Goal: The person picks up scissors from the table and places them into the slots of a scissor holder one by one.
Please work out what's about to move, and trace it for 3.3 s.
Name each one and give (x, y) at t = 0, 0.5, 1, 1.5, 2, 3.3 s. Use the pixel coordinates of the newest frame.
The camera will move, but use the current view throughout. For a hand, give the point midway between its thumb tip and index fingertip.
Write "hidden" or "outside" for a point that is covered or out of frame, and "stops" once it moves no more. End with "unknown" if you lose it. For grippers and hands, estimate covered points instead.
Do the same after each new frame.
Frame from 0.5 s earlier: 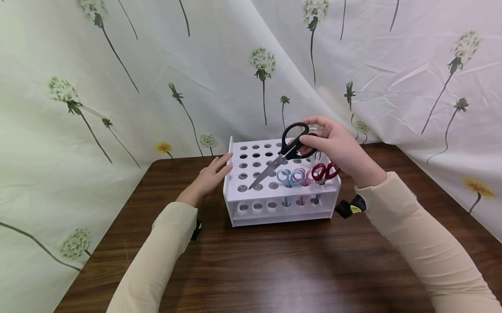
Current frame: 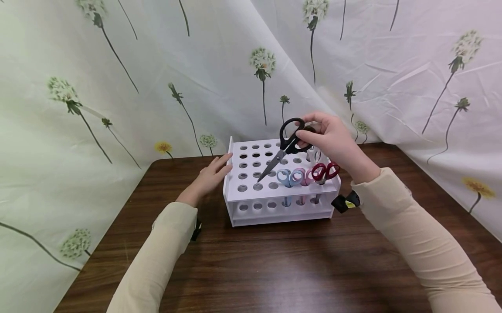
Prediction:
black-handled scissors: (283, 152) (288, 153) (286, 158) (279, 167) (277, 173) (275, 183)
right hand: (286, 129) (285, 132) (279, 137) (270, 146) (267, 153) (269, 157)

